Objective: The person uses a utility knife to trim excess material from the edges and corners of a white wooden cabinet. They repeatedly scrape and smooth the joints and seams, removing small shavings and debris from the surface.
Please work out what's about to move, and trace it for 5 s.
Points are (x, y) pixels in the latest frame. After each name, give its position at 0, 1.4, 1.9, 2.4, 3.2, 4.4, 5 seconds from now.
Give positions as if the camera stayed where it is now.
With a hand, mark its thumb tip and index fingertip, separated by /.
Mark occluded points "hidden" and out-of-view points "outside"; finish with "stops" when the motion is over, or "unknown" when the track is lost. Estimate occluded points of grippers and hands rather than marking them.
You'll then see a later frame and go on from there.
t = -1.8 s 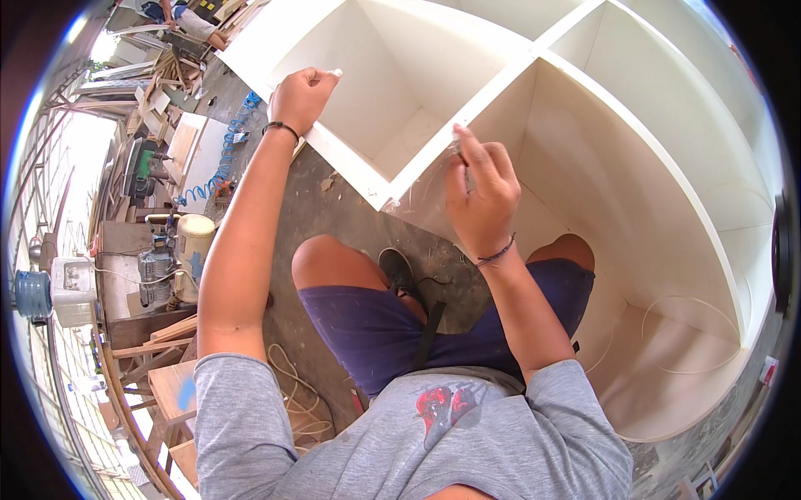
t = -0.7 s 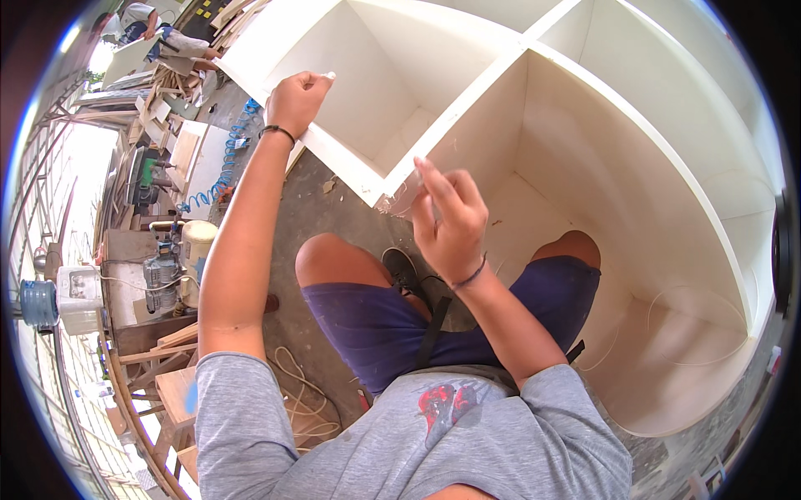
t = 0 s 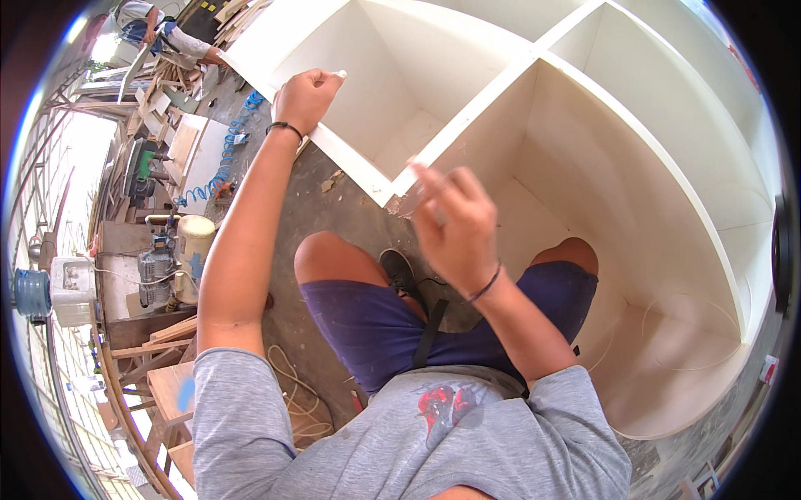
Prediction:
metal utility knife blade: (423, 197) (403, 212) (421, 202) (402, 212) (475, 188) (444, 175) (443, 181)
left hand: (340, 76)/(330, 86) (339, 76)/(332, 83) (341, 74)/(335, 83) (340, 74)/(332, 83) (341, 76)/(338, 77) (366, 84)/(353, 94) (366, 88)/(353, 98)
right hand: (432, 198)/(417, 157) (417, 215)/(408, 186) (424, 207)/(413, 178) (409, 220)/(405, 183) (471, 202)/(475, 172) (465, 168)/(444, 143) (463, 178)/(446, 151)

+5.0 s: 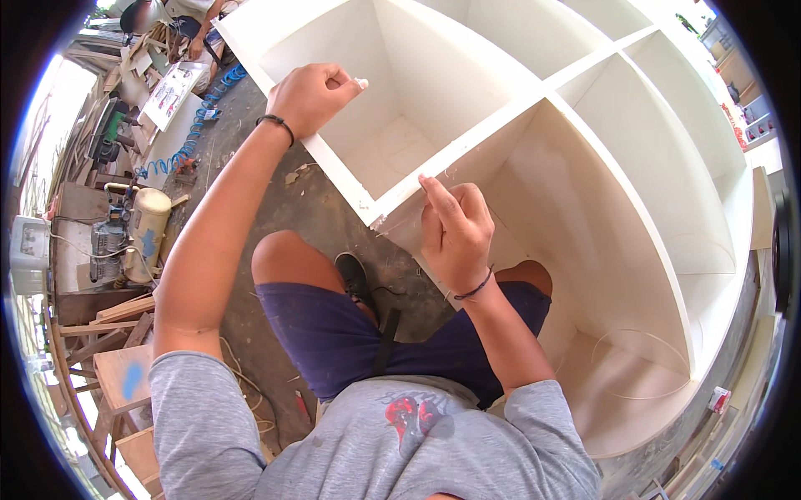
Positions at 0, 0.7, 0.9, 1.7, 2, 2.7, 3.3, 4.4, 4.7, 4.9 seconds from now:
metal utility knife blade: (425, 197) (454, 163) (431, 187) (450, 177) (445, 173) (412, 203) (602, 77) (517, 100) (541, 105) (543, 75)
right hand: (445, 196)/(435, 168) (449, 182)/(449, 149) (438, 194)/(430, 164) (446, 189)/(446, 156) (445, 184)/(445, 153) (427, 206)/(415, 177) (595, 73)/(602, 66) (520, 122)/(519, 96) (536, 130)/(534, 110) (558, 101)/(547, 92)

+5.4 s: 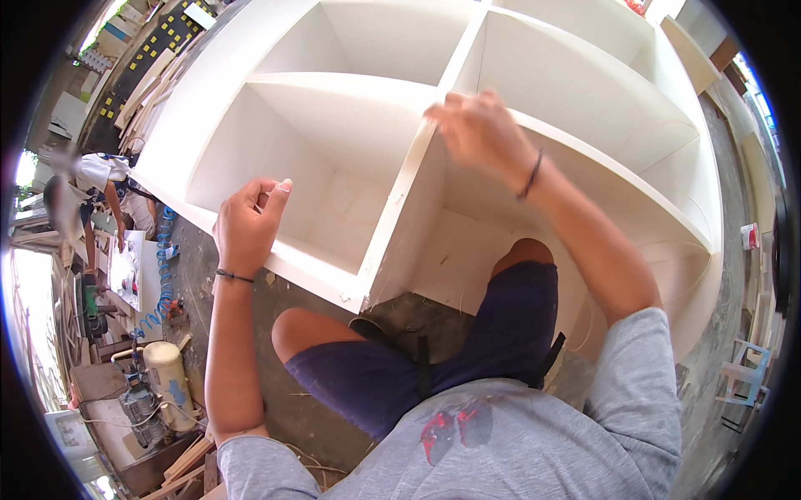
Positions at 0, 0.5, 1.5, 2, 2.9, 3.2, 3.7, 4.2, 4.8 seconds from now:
metal utility knife blade: (432, 115) (434, 93) (450, 193) (529, 231) (514, 182) (412, 89) (371, 234) (436, 109) (401, 162)
left hand: (286, 183)/(278, 194) (282, 181)/(274, 194) (332, 170)/(312, 146) (428, 101)/(420, 91) (419, 121)/(398, 118) (378, 225)/(365, 207) (270, 173)/(268, 183) (289, 181)/(278, 189) (287, 179)/(278, 189)
right hand: (449, 125)/(438, 126) (462, 119)/(445, 104) (460, 225)/(456, 204) (522, 259)/(523, 243) (518, 208)/(518, 191) (437, 121)/(436, 119) (395, 241)/(380, 235) (445, 128)/(432, 111) (425, 183)/(404, 165)

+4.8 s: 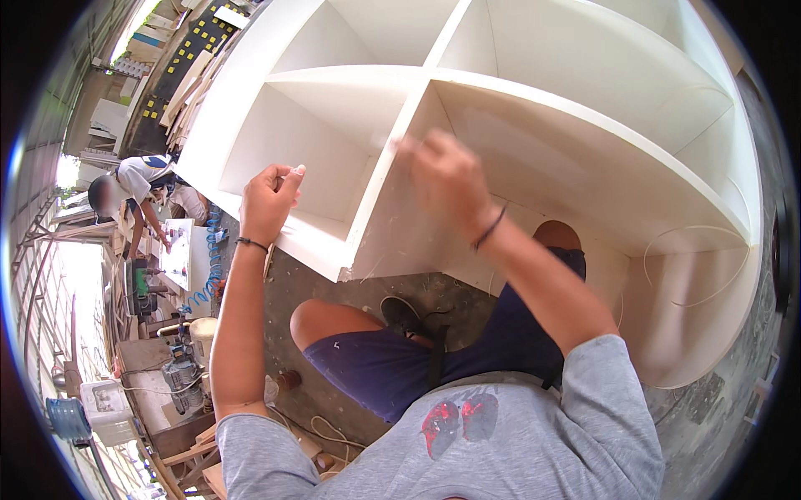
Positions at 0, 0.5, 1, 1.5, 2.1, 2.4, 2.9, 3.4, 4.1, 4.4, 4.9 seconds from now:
metal utility knife blade: (393, 145) (396, 146) (429, 81) (364, 190) (386, 165) (420, 219) (731, 147) (729, 167) (704, 181) (700, 178) (698, 167)
left hand: (300, 167)/(295, 177) (298, 171)/(294, 181) (298, 171)/(293, 181) (296, 172)/(291, 184) (293, 168)/(288, 179) (307, 170)/(304, 171) (416, 104)/(419, 73) (454, 102)/(443, 84) (493, 154)/(436, 122) (449, 93)/(452, 103) (472, 85)/(448, 90)
right hand: (419, 164)/(395, 148) (411, 163)/(395, 146) (438, 105)/(432, 79) (400, 199)/(373, 177) (402, 187)/(383, 157) (434, 231)/(420, 196) (728, 166)/(734, 150) (727, 187)/(730, 173) (704, 197)/(705, 185) (699, 194)/(700, 182) (701, 186)/(700, 174)

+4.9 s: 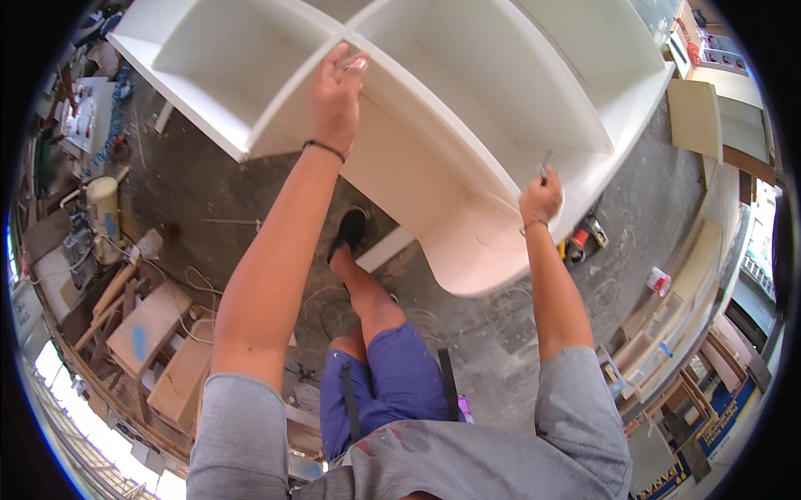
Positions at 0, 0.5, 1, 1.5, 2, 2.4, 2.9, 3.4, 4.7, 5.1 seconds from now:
metal utility knife blade: (546, 166) (546, 160) (555, 168) (584, 190) (573, 217) (563, 227) (555, 232) (553, 235) (547, 231) (545, 230)
thin white edge-banding strip: (464, 203) (464, 203) (464, 203) (464, 203) (468, 187) (495, 183) (457, 214) (452, 212) stops
left hand: (361, 61)/(350, 49) (490, 280)/(473, 265) (527, 241)/(522, 237) (408, 278)/(397, 284) (521, 213)/(518, 217) (527, 207)/(531, 212) (516, 212)/(518, 223) (515, 214)/(518, 224) (513, 220)/(516, 223) (512, 220)/(514, 223)
right hand: (539, 179)/(546, 171) (538, 171)/(544, 164) (552, 173)/(553, 169) (583, 207)/(585, 202) (584, 230)/(582, 222) (577, 239)/(572, 224) (570, 241)/(561, 225) (566, 242)/(558, 232) (558, 236)/(553, 231) (555, 236)/(549, 230)

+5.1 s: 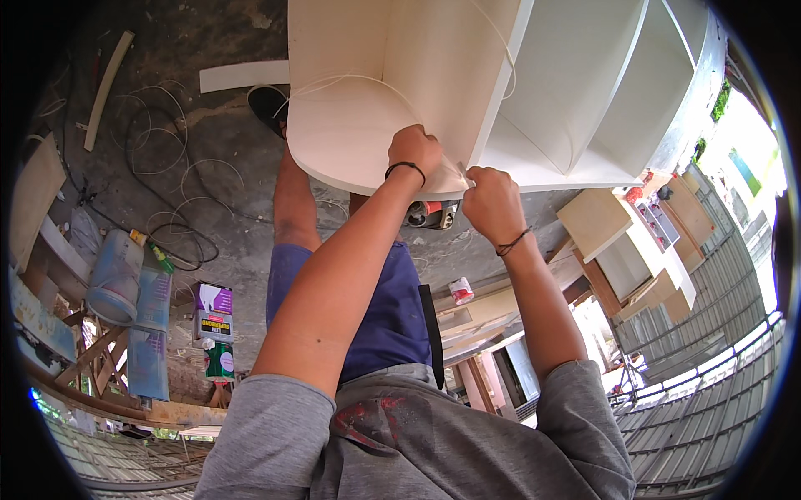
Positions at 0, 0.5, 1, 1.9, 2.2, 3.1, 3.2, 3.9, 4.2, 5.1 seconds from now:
metal utility knife blade: (466, 175) (465, 178) (474, 183) (468, 182) (510, 154) (572, 190) (586, 189) (580, 151) (550, 184) hidden
thin white edge-banding strip: (369, 77) (369, 70) (360, 78) (257, 89) (142, 132) hidden hidden hidden hidden hidden
thin white edge-banding strip: (501, 37) (501, 37) (501, 37) (501, 37) (501, 37) (511, 45) (455, 25) hidden hidden hidden
left hand: (430, 137)/(425, 143) (427, 137)/(424, 142) (430, 145)/(426, 148) (356, 110)/(349, 115) (185, 106)/(189, 115) outside outside outside unknown
right hand: (475, 190)/(469, 179) (473, 188)/(466, 179) (486, 198)/(479, 186) (482, 192)/(477, 186) (518, 182)/(519, 165) (563, 208)/(568, 193) (575, 205)/(580, 188) (580, 147)/(567, 141) (547, 181)/(539, 176) unknown

